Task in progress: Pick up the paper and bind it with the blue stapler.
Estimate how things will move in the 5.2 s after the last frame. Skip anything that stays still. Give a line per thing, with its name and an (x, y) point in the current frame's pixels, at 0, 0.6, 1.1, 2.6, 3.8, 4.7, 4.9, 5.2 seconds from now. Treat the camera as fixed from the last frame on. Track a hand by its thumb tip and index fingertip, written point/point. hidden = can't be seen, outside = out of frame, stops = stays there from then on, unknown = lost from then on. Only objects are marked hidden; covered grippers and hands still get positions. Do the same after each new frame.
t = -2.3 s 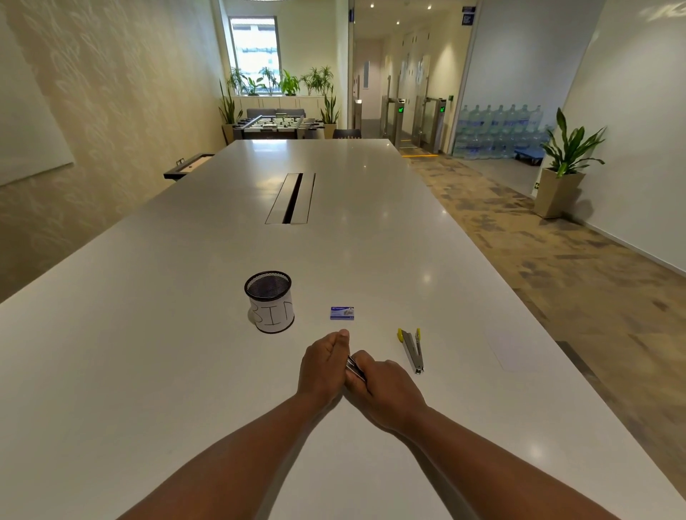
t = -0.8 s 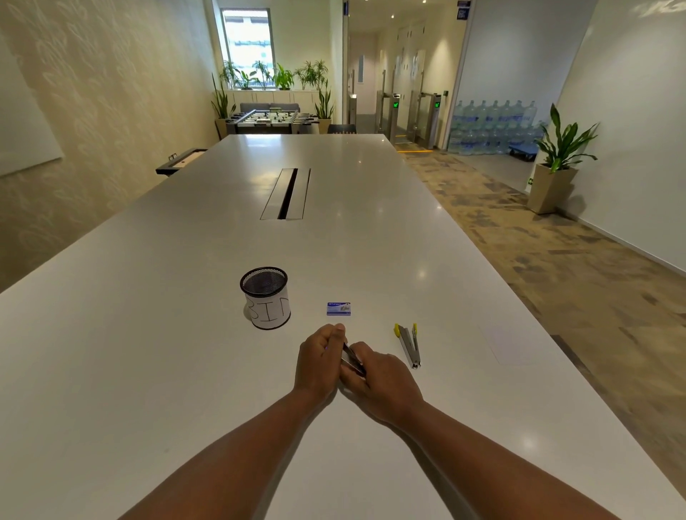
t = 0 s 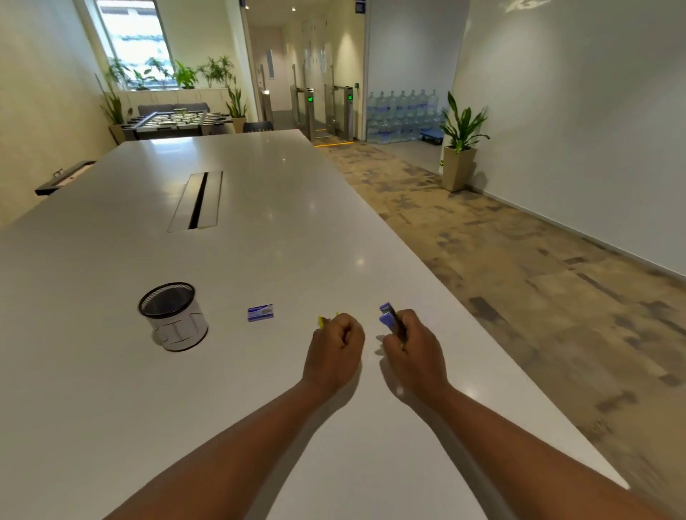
blue stapler: (393, 323) (462, 314) (458, 304) (303, 292) (304, 283) (284, 287) (292, 282) (295, 281)
small white paper: (427, 313) (427, 313) (406, 299) (263, 287) (263, 296) (259, 308) stops
left hand: (353, 328)/(355, 341) (430, 325)/(411, 293) (399, 306)/(400, 301) (239, 298)/(243, 293) (242, 284)/(245, 286) (239, 289)/(243, 277) (245, 290)/(241, 271) (248, 288)/(250, 285)
right hand: (392, 340)/(393, 334) (454, 321)/(457, 330) (433, 300)/(433, 310) (280, 301)/(273, 295) (288, 298)/(274, 289) (265, 290)/(257, 283) (268, 286)/(261, 284) (268, 283)/(263, 284)

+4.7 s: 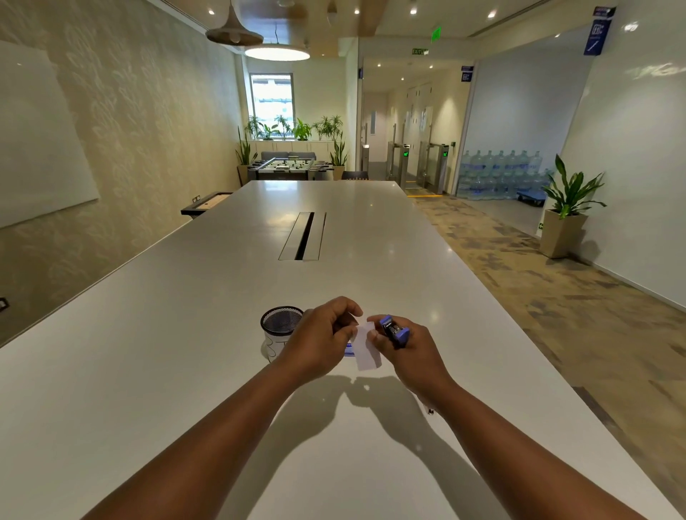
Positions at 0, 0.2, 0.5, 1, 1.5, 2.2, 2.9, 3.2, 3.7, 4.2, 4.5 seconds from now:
left hand: (351, 325)/(358, 315) (357, 327)/(357, 309) (360, 326)/(362, 323) (357, 324)/(361, 324) (354, 330)/(358, 331) (351, 325)/(354, 330) (358, 330)/(361, 334) (357, 328)/(361, 333) (346, 329)/(351, 332) (352, 329)/(354, 332) (372, 336)/(371, 339)
right hand: (375, 331)/(370, 323) (378, 328)/(373, 325) (379, 325)/(374, 325) (378, 324)/(373, 324) (379, 333)/(378, 338) (374, 333)/(376, 341) (373, 330)/(380, 351) (377, 329)/(373, 343) (371, 341)/(380, 360) (374, 336)/(375, 347) (367, 343)/(379, 360)

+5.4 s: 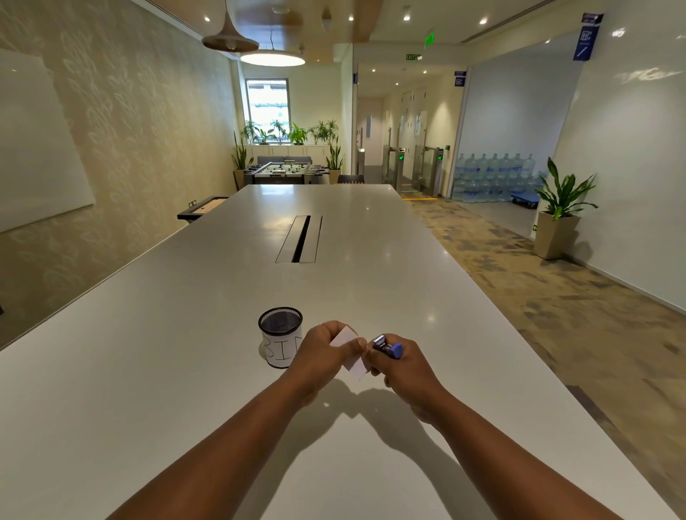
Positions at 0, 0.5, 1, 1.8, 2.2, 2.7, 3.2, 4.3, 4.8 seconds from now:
blue stapler: (387, 347) (394, 341) (399, 340) (398, 368) (380, 368) (372, 367) (367, 367) (369, 379) (368, 376)
small white paper: (352, 353) (354, 354) (357, 353) (357, 322) (359, 326) (365, 331) (360, 335) (350, 341) (342, 337)
left hand: (360, 338)/(357, 343) (351, 333)/(360, 340) (345, 330)/(359, 338) (346, 339)/(341, 315) (346, 333)/(344, 316) (347, 332)/(351, 321) (337, 330)/(345, 325) (327, 335)/(335, 331) (321, 332)/(329, 330)
right hand: (367, 350)/(369, 362) (369, 346)/(376, 356) (378, 341)/(378, 349) (386, 345)/(381, 341) (366, 345)/(362, 338) (363, 343)/(360, 334) (359, 337)/(354, 332) (357, 351)/(354, 350) (362, 366)/(377, 370)

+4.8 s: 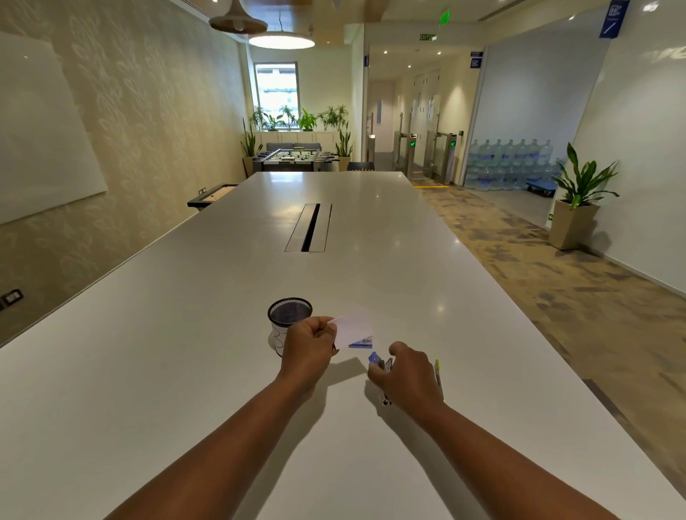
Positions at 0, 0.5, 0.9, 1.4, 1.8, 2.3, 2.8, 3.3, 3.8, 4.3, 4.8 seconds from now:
small white paper: (353, 330) (350, 333) (358, 318) (379, 299) (380, 293) (387, 307) (378, 310) (383, 308) (389, 303) (378, 315) (374, 314)
left hand: (331, 325)/(340, 322) (333, 325)/(339, 323) (337, 316)/(344, 307) (361, 289)/(363, 291) (370, 304)/(367, 286) (372, 306)/(374, 297) (370, 304)/(369, 301) (369, 312)/(374, 306) (382, 310)/(374, 303) (378, 309)/(368, 308) (370, 311)/(363, 309)
right hand: (373, 359)/(389, 364) (361, 368)/(376, 373) (373, 339)/(379, 303) (394, 303)/(387, 289) (404, 297)/(396, 290) (398, 311)/(390, 297) (395, 321)/(386, 310) (398, 306)/(394, 301) (398, 309)/(393, 298) (392, 314)/(388, 300) (387, 315)/(383, 300)

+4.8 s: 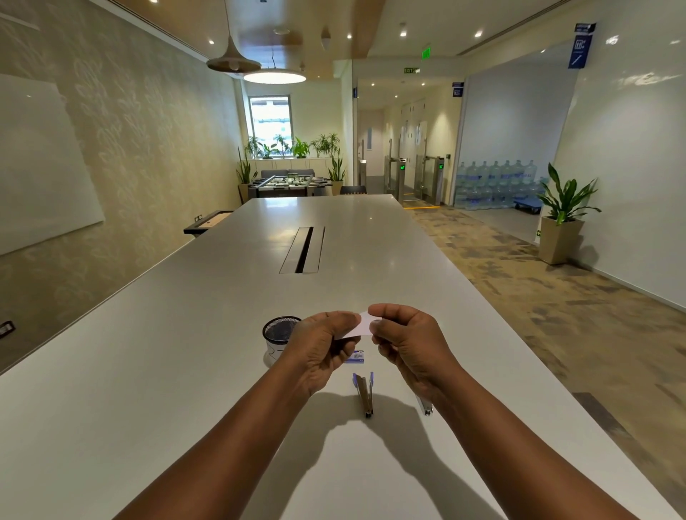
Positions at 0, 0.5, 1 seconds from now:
small white paper: (360, 326) (359, 331) (340, 347)
left hand: (357, 323)/(350, 322) (350, 342)/(348, 325) (311, 373)/(318, 358)
right hand: (372, 326)/(367, 313) (370, 341)/(368, 320) (362, 356)/(357, 336)

